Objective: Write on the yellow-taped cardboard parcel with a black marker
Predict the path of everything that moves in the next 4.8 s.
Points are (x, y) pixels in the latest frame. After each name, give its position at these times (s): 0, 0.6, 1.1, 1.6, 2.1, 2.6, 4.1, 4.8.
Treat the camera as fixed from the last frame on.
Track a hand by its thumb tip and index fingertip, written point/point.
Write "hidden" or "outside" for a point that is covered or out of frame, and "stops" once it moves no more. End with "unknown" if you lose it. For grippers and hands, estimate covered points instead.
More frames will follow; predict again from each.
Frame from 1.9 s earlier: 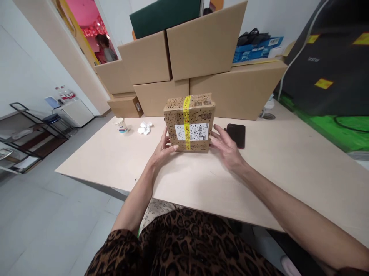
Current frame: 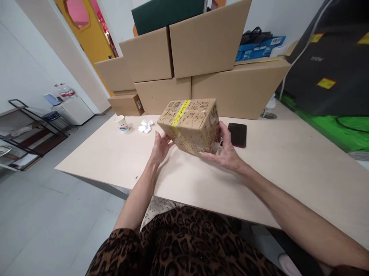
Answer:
yellow-taped cardboard parcel: (190, 126) (187, 140) (188, 131) (187, 133) (183, 146) (191, 138) (198, 135) (190, 137)
left hand: (157, 131)/(174, 131) (155, 129)/(173, 131) (164, 138)/(164, 124) (159, 132)/(171, 127) (156, 134)/(166, 131) (168, 142)/(176, 134) (180, 142)/(179, 130) (167, 130)/(174, 129)
right hand: (201, 156)/(218, 120) (203, 152)/(204, 133) (213, 135)/(205, 131) (208, 150)/(209, 124) (200, 160)/(216, 134) (207, 147)/(209, 131) (220, 132)/(202, 131) (212, 136)/(204, 136)

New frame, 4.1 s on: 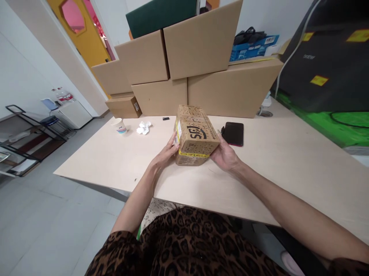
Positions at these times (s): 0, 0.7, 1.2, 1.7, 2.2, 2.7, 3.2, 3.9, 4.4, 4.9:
yellow-taped cardboard parcel: (196, 136) (188, 137) (188, 135) (194, 129) (192, 121) (181, 121) (186, 123) (168, 124) (178, 130) (178, 130)
black marker: (223, 130) (223, 130) (223, 130) (223, 130) (223, 130) (223, 130) (223, 130) (223, 130) (214, 137) (217, 141)
left hand: (177, 143)/(177, 131) (165, 131)/(172, 130) (166, 133)/(171, 128) unknown
right hand: (217, 132)/(199, 131) (210, 136)/(202, 136) (202, 142)/(200, 136) (216, 136)/(202, 129) (215, 136)/(207, 129) (211, 137)/(204, 128) (206, 145)/(204, 129) (224, 141)/(220, 143) stops

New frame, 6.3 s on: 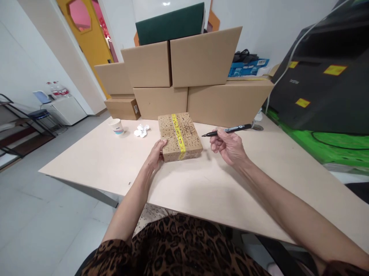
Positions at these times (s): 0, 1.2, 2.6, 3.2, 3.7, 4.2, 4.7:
black marker: (227, 130) (207, 140) (201, 141) (201, 140) (207, 136) (203, 139) (209, 136)
right hand: (217, 130)/(215, 133) (197, 141)/(201, 144) (193, 142)/(198, 145) (199, 144)/(203, 146) (202, 141)/(206, 144) (197, 143)/(201, 146) (199, 138)/(203, 142)

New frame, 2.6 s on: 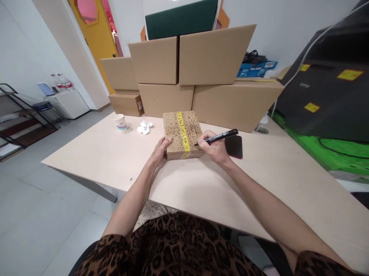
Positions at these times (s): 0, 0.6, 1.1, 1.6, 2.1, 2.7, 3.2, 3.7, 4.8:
black marker: (217, 137) (218, 136) (223, 132) (219, 135) (223, 133) (220, 132) (225, 130) (219, 133) (209, 139)
right hand: (198, 141)/(202, 144) (204, 144)/(207, 145) (207, 141)/(210, 144) (201, 142)/(205, 145) (203, 137)/(208, 141) (200, 134)/(207, 139) (203, 130)/(208, 136) (199, 135)/(205, 140) (192, 141)/(198, 146)

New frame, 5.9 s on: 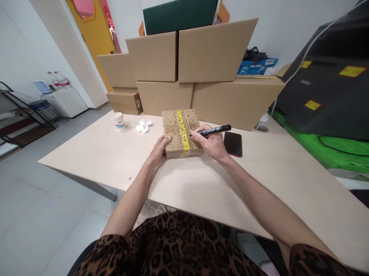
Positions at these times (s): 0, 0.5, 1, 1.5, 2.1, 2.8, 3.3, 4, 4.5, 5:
black smartphone with red case: (233, 144) (233, 144) (233, 144) (229, 142) (226, 143) (208, 142) (201, 144) (198, 144) (201, 142) (234, 137)
left hand: (172, 136)/(171, 138) (172, 136)/(170, 138) (171, 135)/(171, 138) (169, 133)/(172, 140) (166, 135)/(162, 135) (203, 157)/(202, 152) (197, 157)/(195, 150) (194, 157)/(193, 150) (192, 157)/(189, 145) (190, 157)/(188, 146)
right hand: (190, 133)/(194, 137) (194, 128)/(198, 133) (212, 145)/(204, 143) (221, 141)/(235, 137) (220, 143)/(232, 139) (208, 146)/(209, 134) (200, 148)/(201, 135) (199, 150)/(200, 135) (202, 151)/(201, 147) (227, 137)/(236, 142)

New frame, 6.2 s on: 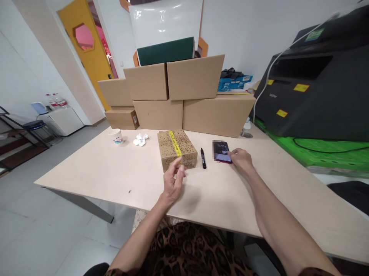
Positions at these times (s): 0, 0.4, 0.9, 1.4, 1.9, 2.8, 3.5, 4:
yellow-taped cardboard parcel: (177, 150) (177, 150) (176, 139) (179, 151) (176, 166) (183, 145) (181, 153) (183, 149)
left hand: (181, 167)/(181, 157) (155, 144)/(156, 146) (156, 148)/(157, 141) (141, 149)/(156, 144) (160, 161)/(160, 150) (167, 152)/(169, 143) (159, 147)/(164, 144) (154, 148)/(156, 140)
right hand: (227, 152)/(228, 154) (195, 141)/(192, 149) (201, 139)/(192, 140) (210, 153)/(197, 151) (198, 159)/(189, 156) (203, 155)/(200, 144) (214, 149)/(201, 149) (204, 154)/(197, 147)

